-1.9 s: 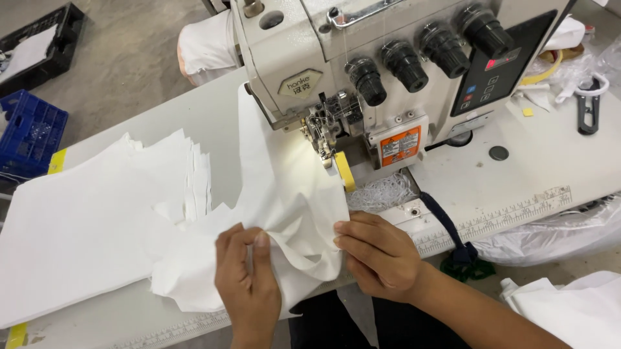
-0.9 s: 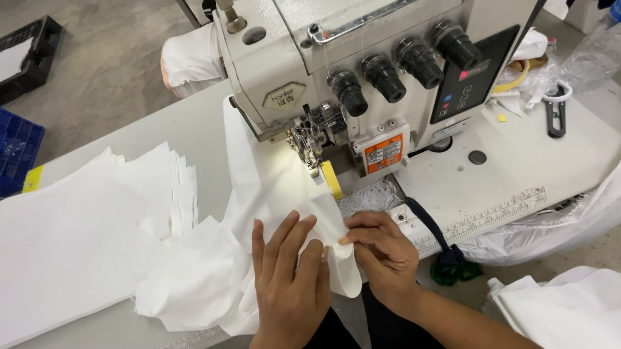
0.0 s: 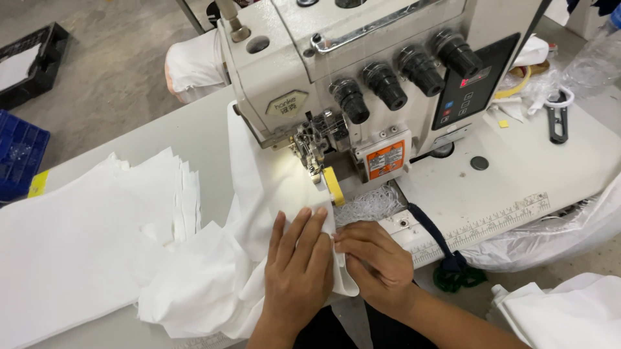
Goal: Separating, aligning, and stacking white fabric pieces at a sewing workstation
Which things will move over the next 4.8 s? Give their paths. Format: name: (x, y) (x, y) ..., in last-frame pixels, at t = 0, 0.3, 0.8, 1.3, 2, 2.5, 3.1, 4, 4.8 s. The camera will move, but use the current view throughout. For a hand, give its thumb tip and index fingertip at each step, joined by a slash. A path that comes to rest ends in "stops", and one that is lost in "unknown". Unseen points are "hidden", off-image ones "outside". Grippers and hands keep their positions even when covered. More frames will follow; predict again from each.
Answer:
white fabric panel: (243, 242) (245, 238) (241, 233) (238, 226) (236, 255) (241, 266) (234, 270) (249, 256) (250, 249)
left hand: (328, 243)/(330, 243) (335, 243)/(337, 243) (325, 230)/(329, 230) (319, 221)/(323, 217) (286, 338)/(290, 329) outside (244, 339)/(259, 331) (272, 319)/(282, 315) (328, 244)/(334, 249)
right hand: (348, 248)/(338, 246) (354, 244)/(344, 241) (345, 232)/(337, 228) (335, 220)/(326, 208) (326, 204)/(321, 201) (335, 207)/(323, 204) (302, 247)/(310, 241) (324, 272)/(324, 268) (346, 277)/(348, 275)

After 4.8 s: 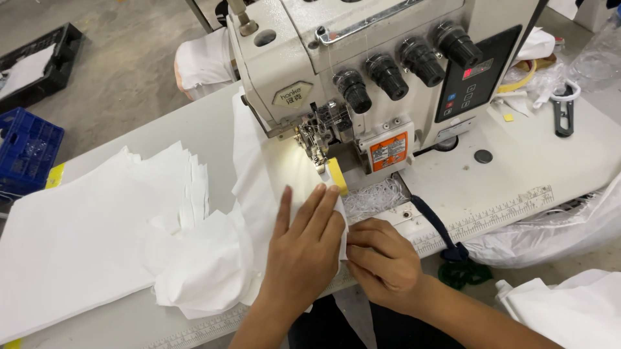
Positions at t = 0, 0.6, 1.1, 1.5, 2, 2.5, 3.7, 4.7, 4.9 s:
white fabric panel: (254, 228) (254, 214) (244, 201) (234, 227) (223, 241) (218, 239) (220, 231) (218, 226) (218, 225)
left hand: (327, 224)/(334, 229) (332, 224)/(338, 223) (313, 203)/(317, 205) (290, 235)/(301, 238) (291, 246)/(292, 241) (131, 218)/(132, 222) (317, 239)/(319, 227) (324, 239)/(320, 239) (320, 236)/(320, 237)
right hand: (344, 256)/(346, 254) (345, 250)/(343, 246) (335, 213)/(331, 209) (322, 211)/(320, 210) (306, 245)/(318, 248) (332, 256)/(331, 256) (327, 235)/(338, 240) stops

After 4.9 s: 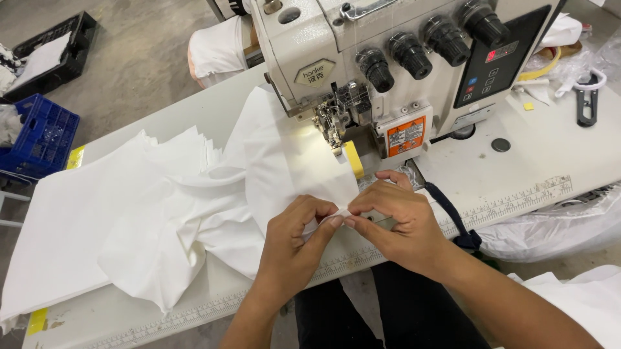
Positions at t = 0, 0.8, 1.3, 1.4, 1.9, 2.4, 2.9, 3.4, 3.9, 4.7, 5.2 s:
white fabric panel: (238, 204) (249, 203) (250, 204) (252, 203) (251, 203) (250, 204) (251, 206) (249, 207) (245, 206) (249, 196) (240, 184)
left hand: (337, 217)/(337, 220) (355, 252)/(360, 248) (362, 257)/(363, 254) (363, 266)/(360, 261) (354, 268)/(354, 260) (357, 256)/(360, 252) (357, 256)/(360, 256) (360, 269)/(364, 259) (357, 261)/(365, 249) (359, 249)/(368, 235) (352, 190)/(357, 180)
right hand: (344, 221)/(353, 221) (355, 227)/(370, 237) (360, 239)/(373, 251) (363, 243)/(375, 253) (365, 234)/(381, 253) (366, 243)/(386, 261) (369, 250)/(381, 262) (366, 252)/(376, 262) (367, 257)/(378, 264) (368, 248)/(384, 256) (360, 194)/(370, 201)

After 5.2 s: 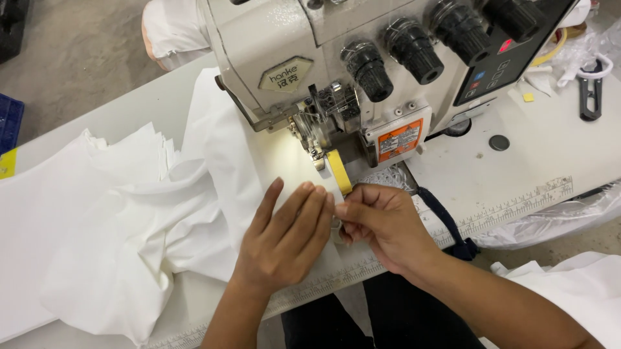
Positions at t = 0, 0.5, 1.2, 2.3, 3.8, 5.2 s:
white fabric panel: (189, 213) (185, 209) (167, 217) (331, 340) (136, 265) outside
left hand: (326, 217)/(332, 203) (321, 200)/(327, 193) (260, 173)/(264, 146) outside (2, 188)/outside outside
right hand: (337, 210)/(349, 218) (362, 205)/(337, 186) (421, 206)/(406, 184) (406, 317)/(398, 326) (212, 305)/(198, 263) unknown

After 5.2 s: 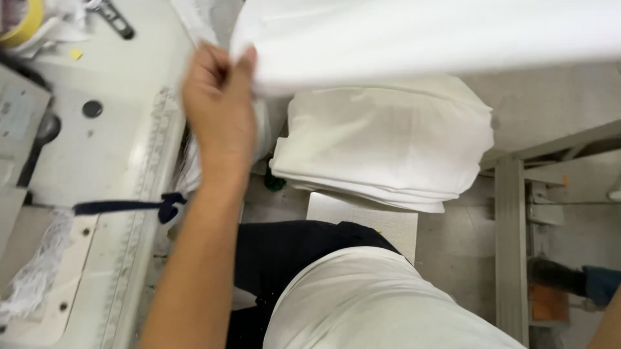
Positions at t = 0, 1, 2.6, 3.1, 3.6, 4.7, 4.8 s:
white fabric panel: (427, 41) hidden (309, 170) stops
left hand: (246, 56)/(234, 79) outside unknown

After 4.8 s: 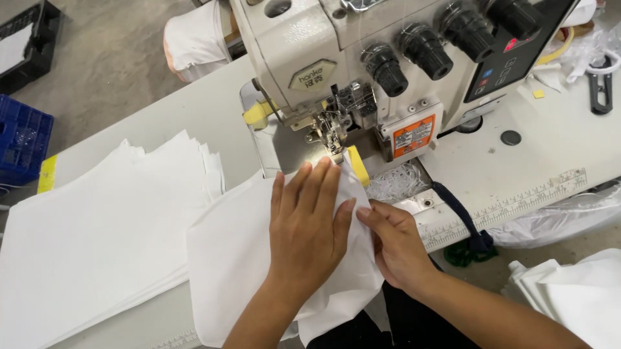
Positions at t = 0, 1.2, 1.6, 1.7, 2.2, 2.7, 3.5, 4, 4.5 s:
white fabric panel: (264, 260) (278, 278) (321, 254) (317, 253) (250, 263) (255, 297) stops
left hand: (347, 200)/(336, 168) outside (253, 326)/(248, 336) (230, 331)/(223, 332) (134, 196)/(89, 180) outside/(101, 344) outside outside outside
right hand: (359, 211)/(352, 216) (388, 288)/(379, 286) (382, 288)/(374, 281) (384, 285)/(376, 277) (357, 301)/(349, 294) (394, 316)/(391, 317) outside outside outside

